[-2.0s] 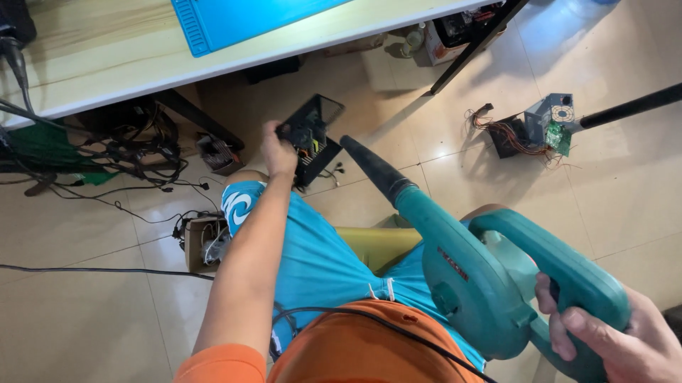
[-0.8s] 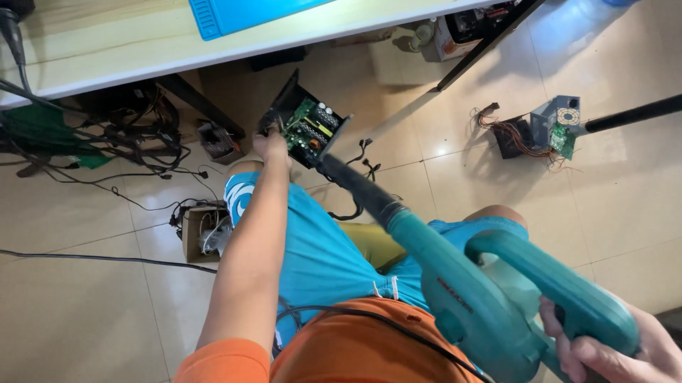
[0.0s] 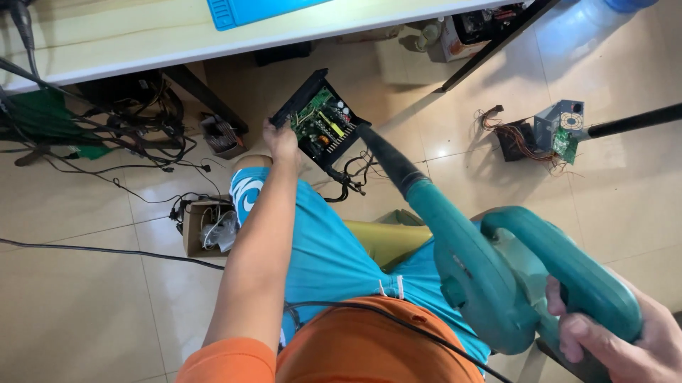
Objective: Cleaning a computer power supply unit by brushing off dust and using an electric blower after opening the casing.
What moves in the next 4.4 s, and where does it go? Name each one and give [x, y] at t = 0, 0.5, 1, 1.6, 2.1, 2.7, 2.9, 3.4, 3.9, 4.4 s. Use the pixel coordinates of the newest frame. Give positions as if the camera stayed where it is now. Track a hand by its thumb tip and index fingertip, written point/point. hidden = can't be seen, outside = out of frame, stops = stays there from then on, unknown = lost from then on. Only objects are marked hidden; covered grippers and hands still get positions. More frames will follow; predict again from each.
open black power supply unit: [322, 122] [325, 120] [335, 123] [331, 118] [316, 106] [329, 120] [331, 121] [332, 123] [322, 117] [353, 141]
teal electric blower: [488, 271] [497, 282] [508, 306] [485, 310] [507, 316] [477, 305] [487, 298] [490, 291] [530, 309] [523, 277]
left hand: [284, 119]/[272, 109] [287, 123]/[282, 111] [298, 119]/[296, 114] [295, 121]/[287, 110] [282, 128]/[274, 121] [291, 123]/[285, 114] [292, 125]/[287, 114] [296, 121]/[296, 117] [294, 131]/[284, 121] [297, 118]/[303, 97]
right hand: [556, 310]/[554, 316] [583, 334]/[567, 312] [589, 362]/[574, 351] [580, 362]/[563, 341] [600, 361]/[579, 348] [575, 357]/[555, 350] [581, 355]/[560, 339] [592, 374]/[568, 343] [587, 334]/[567, 322] [593, 302]/[566, 290]

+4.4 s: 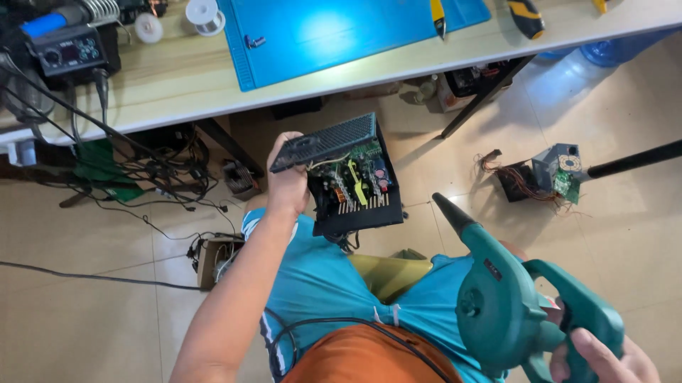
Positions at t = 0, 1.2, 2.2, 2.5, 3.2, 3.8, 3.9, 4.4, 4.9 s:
open black power supply unit: [347, 179] [346, 10] [342, 34] stops
teal electric blower: [509, 303] [508, 303] [411, 311] [346, 336] outside [117, 358] [122, 352] [135, 361] [219, 319]
left hand: [301, 161]/[306, 144] [305, 17]/[280, 22] [343, 294]/[350, 303] outside/[352, 376] outside/[228, 359] [144, 331]/[143, 317] [144, 323]/[141, 313] [139, 330]/[131, 326] [221, 301]/[210, 303]
right hand: [574, 324]/[551, 316] [547, 312]/[526, 309] [459, 355]/[449, 288] outside/[411, 303] outside/[235, 356] [493, 269]/[488, 265] [507, 275]/[502, 272] [492, 274]/[493, 269] [491, 274]/[493, 266]

